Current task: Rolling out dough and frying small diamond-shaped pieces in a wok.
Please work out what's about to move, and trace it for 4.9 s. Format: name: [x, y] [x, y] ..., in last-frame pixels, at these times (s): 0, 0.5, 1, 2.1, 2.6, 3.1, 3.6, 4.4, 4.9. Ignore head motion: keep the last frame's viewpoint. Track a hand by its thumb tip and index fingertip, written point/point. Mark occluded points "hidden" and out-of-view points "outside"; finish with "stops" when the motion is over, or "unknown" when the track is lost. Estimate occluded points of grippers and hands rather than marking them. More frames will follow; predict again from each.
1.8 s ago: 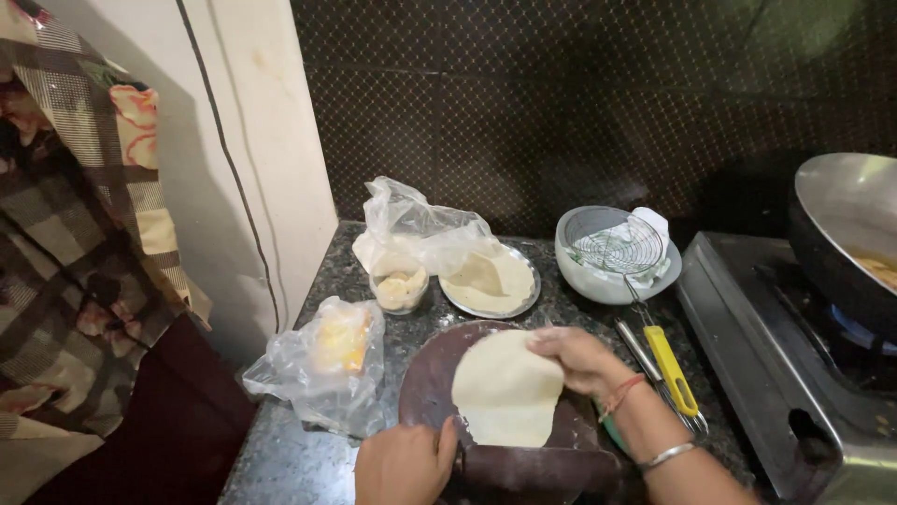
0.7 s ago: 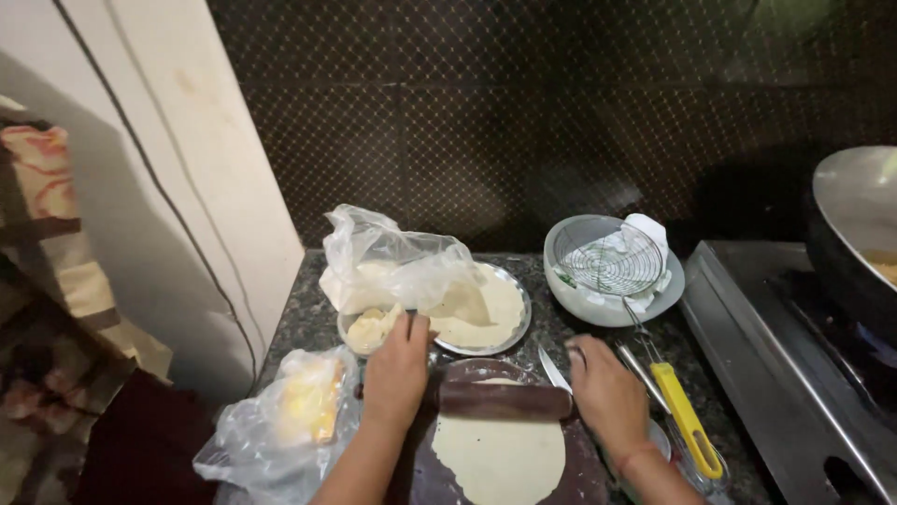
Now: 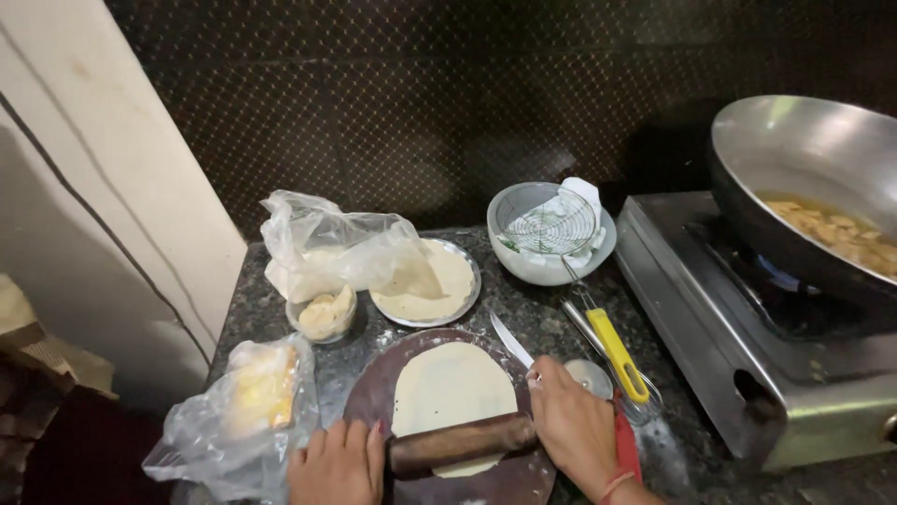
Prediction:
dark wooden rolling pin: [461, 442] [483, 485] [507, 477] [460, 384] [480, 469] [487, 493] [491, 497] [436, 371] [451, 466]
flat round sheet of dough: [454, 405] [449, 406] [474, 356] [491, 426] [491, 426] [494, 418] [444, 421] stops
left hand: [379, 429]/[362, 436] [401, 460]/[373, 502] [415, 451]/[389, 486] [382, 347]/[364, 353] [398, 463]/outside [393, 471]/outside [395, 474]/outside [363, 325]/[348, 326] [363, 453]/[345, 465]
right hand: [533, 382]/[539, 379] [460, 372]/[468, 350] [471, 323]/[463, 279] [509, 322]/[514, 318] [509, 379]/[510, 362] [496, 381]/[488, 388] [530, 404]/[502, 421] [491, 320]/[498, 320] [500, 410]/[519, 409]

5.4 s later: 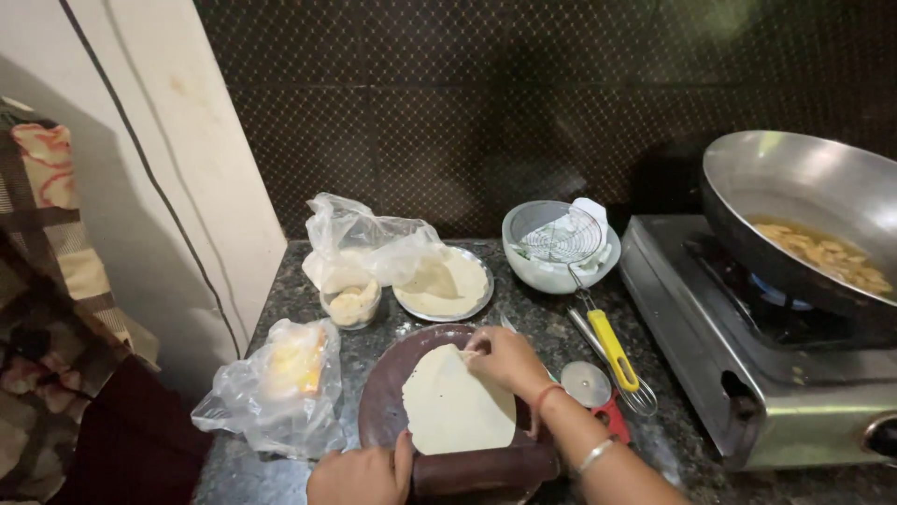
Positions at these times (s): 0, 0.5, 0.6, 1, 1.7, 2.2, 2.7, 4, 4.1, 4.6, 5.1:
dark wooden rolling pin: [481, 470] [503, 456] [500, 454] [453, 398] [454, 403] [450, 419] [500, 410] hidden hidden hidden hidden
flat round sheet of dough: [458, 403] [475, 312] [454, 363] [465, 358] stops
wire skimmer with yellow handle: [582, 289] [582, 289] [582, 289] [582, 289] [582, 289] [582, 289] [595, 267] outside outside outside outside
batch of small diamond-shaped dough pieces: [824, 254] [824, 254] [824, 254] [824, 254] [824, 254] [824, 254] [824, 254] [824, 254] [824, 254] [824, 254] [802, 263]
left hand: [404, 437]/[378, 469] [416, 421]/[394, 449] [411, 423]/[390, 449] [375, 364]/[362, 386] [381, 367]/[368, 361] [395, 359]/[383, 349] [460, 312]/[448, 286] [658, 181]/[647, 193] [657, 181]/[645, 195] [657, 182]/[643, 198] [653, 185]/[637, 206]
right hand: [471, 362]/[473, 349] [481, 324]/[465, 325] [508, 383]/[492, 393] [508, 363]/[511, 352] [523, 356]/[531, 351] [492, 364]/[499, 286] [610, 310]/[619, 286] outside outside outside outside

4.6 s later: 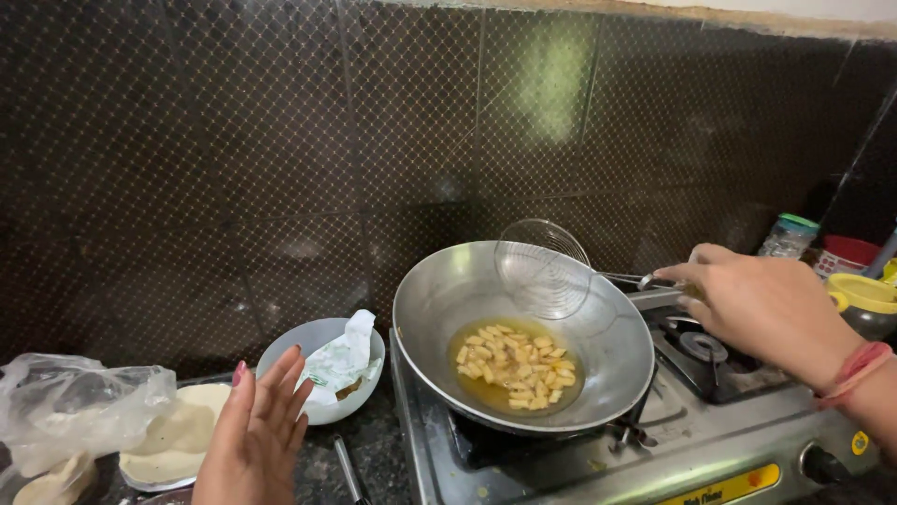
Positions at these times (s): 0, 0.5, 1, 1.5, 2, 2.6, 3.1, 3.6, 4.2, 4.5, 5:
wire skimmer with yellow handle: [617, 276] [583, 324] [597, 324] [630, 332] [625, 352] [591, 306] [599, 280] [589, 302] [600, 327] [615, 326] [639, 345]
left hand: [239, 363]/[294, 352] [236, 366]/[290, 361] [240, 369]/[292, 362] [243, 370]/[291, 366] [247, 373]/[294, 371] [250, 380]/[297, 378] [252, 380]/[297, 376] [252, 376]/[297, 377] [256, 378]/[300, 376] stops
right hand: [684, 307]/[661, 276] [653, 351]/[629, 324] [704, 353]/[668, 326] [743, 347]/[699, 318] [742, 373]/[694, 343] [686, 331]/[645, 307] [702, 308]/[657, 286] [670, 335]/[642, 307] [701, 352]/[672, 319] [727, 349]/[694, 320] [752, 362]/[712, 343]

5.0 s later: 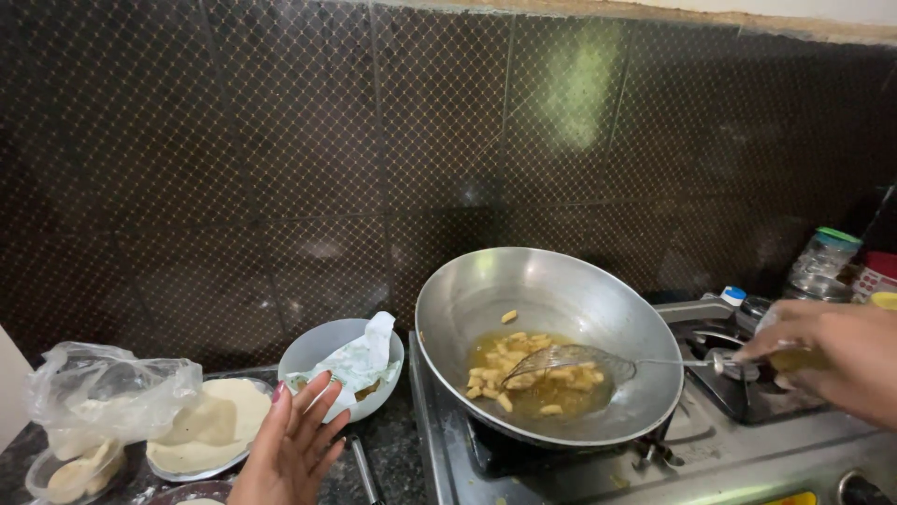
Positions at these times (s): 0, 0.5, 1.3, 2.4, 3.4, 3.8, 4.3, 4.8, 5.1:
wire skimmer with yellow handle: [662, 362] [619, 324] [613, 292] [634, 332] [593, 343] [613, 343] [643, 369] [641, 311] [636, 318]
batch of small diamond-shaped dough pieces: [530, 372] [523, 353] [523, 345] [521, 358] [511, 372] [510, 375] [527, 378] [522, 359] [529, 372]
right hand: [782, 385]/[740, 364] [727, 354]/[686, 331] [706, 326]/[669, 300] [753, 359]/[699, 333] [659, 372]/[643, 350] [709, 383]/[688, 352] [748, 409]/[714, 381] [734, 357]/[706, 330] [719, 360]/[706, 338]

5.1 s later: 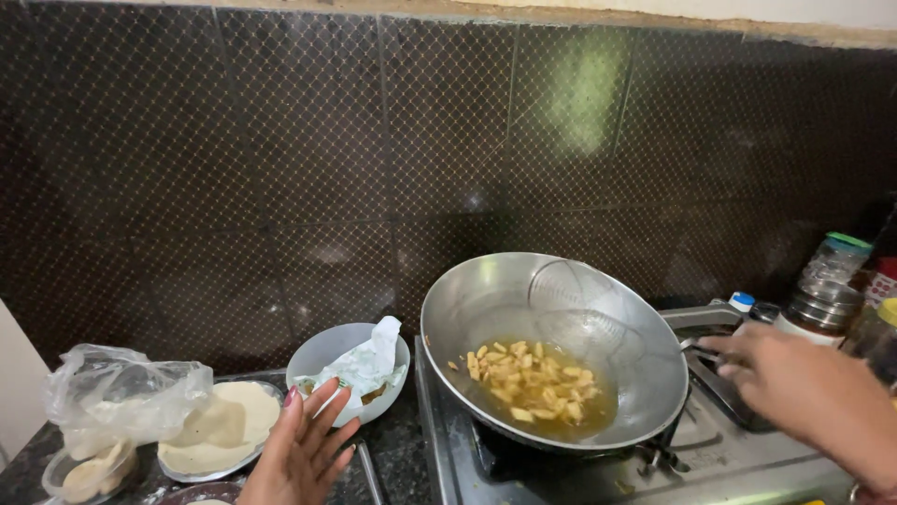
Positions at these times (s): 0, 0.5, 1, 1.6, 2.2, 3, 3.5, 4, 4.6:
wire skimmer with yellow handle: [642, 328] [581, 354] [635, 365] [640, 358] [649, 324] [669, 315] [667, 321] [664, 323] [652, 319]
batch of small diamond-shaped dough pieces: [534, 382] [512, 380] [531, 388] [541, 371] stops
right hand: [726, 372]/[713, 350] [655, 390]/[639, 368] [750, 410]/[718, 378] [744, 398]/[714, 370] [749, 371]/[728, 347] [751, 361]/[735, 333] [744, 365]/[734, 341] [744, 365]/[728, 340] [737, 365]/[720, 339]

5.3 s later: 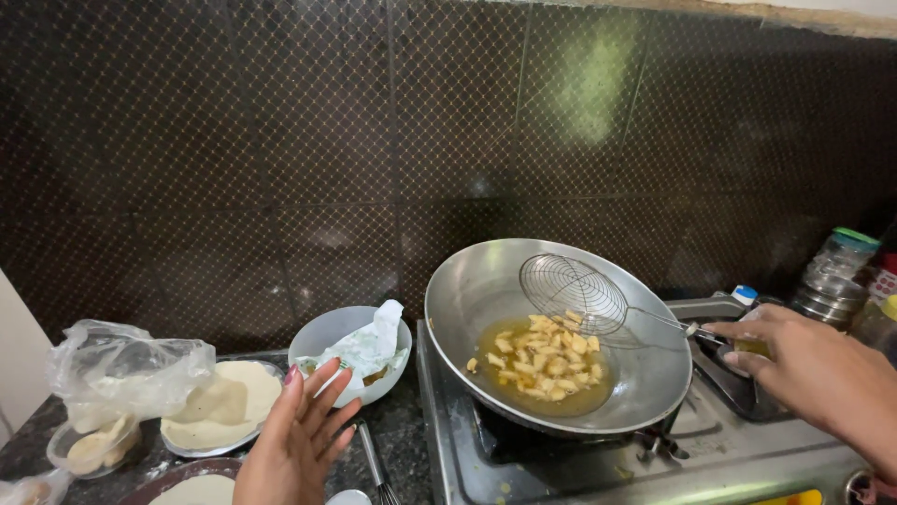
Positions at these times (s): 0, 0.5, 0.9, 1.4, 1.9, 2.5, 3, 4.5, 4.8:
wire skimmer with yellow handle: [652, 316] [652, 316] [652, 316] [651, 316] [651, 315] [652, 316] [651, 317] [617, 334] [617, 344]
batch of small diamond-shaped dough pieces: [545, 356] [545, 356] [545, 356] [545, 356] [545, 356] [545, 356] [545, 356] [530, 371] [535, 370]
left hand: [291, 366]/[335, 365] [290, 364]/[335, 367] [293, 366]/[336, 365] [290, 363]/[335, 367] [291, 365]/[335, 367] [251, 362]/[330, 331] [244, 364]/[303, 345] [278, 363]/[313, 353] [283, 362]/[315, 354]
right hand: [731, 360]/[714, 332] [732, 362]/[715, 335] [731, 360]/[715, 333] [730, 360]/[714, 333] [730, 358]/[714, 333] [732, 360]/[713, 334] [734, 359]/[715, 335] [709, 375]/[678, 348] [710, 381]/[678, 352]

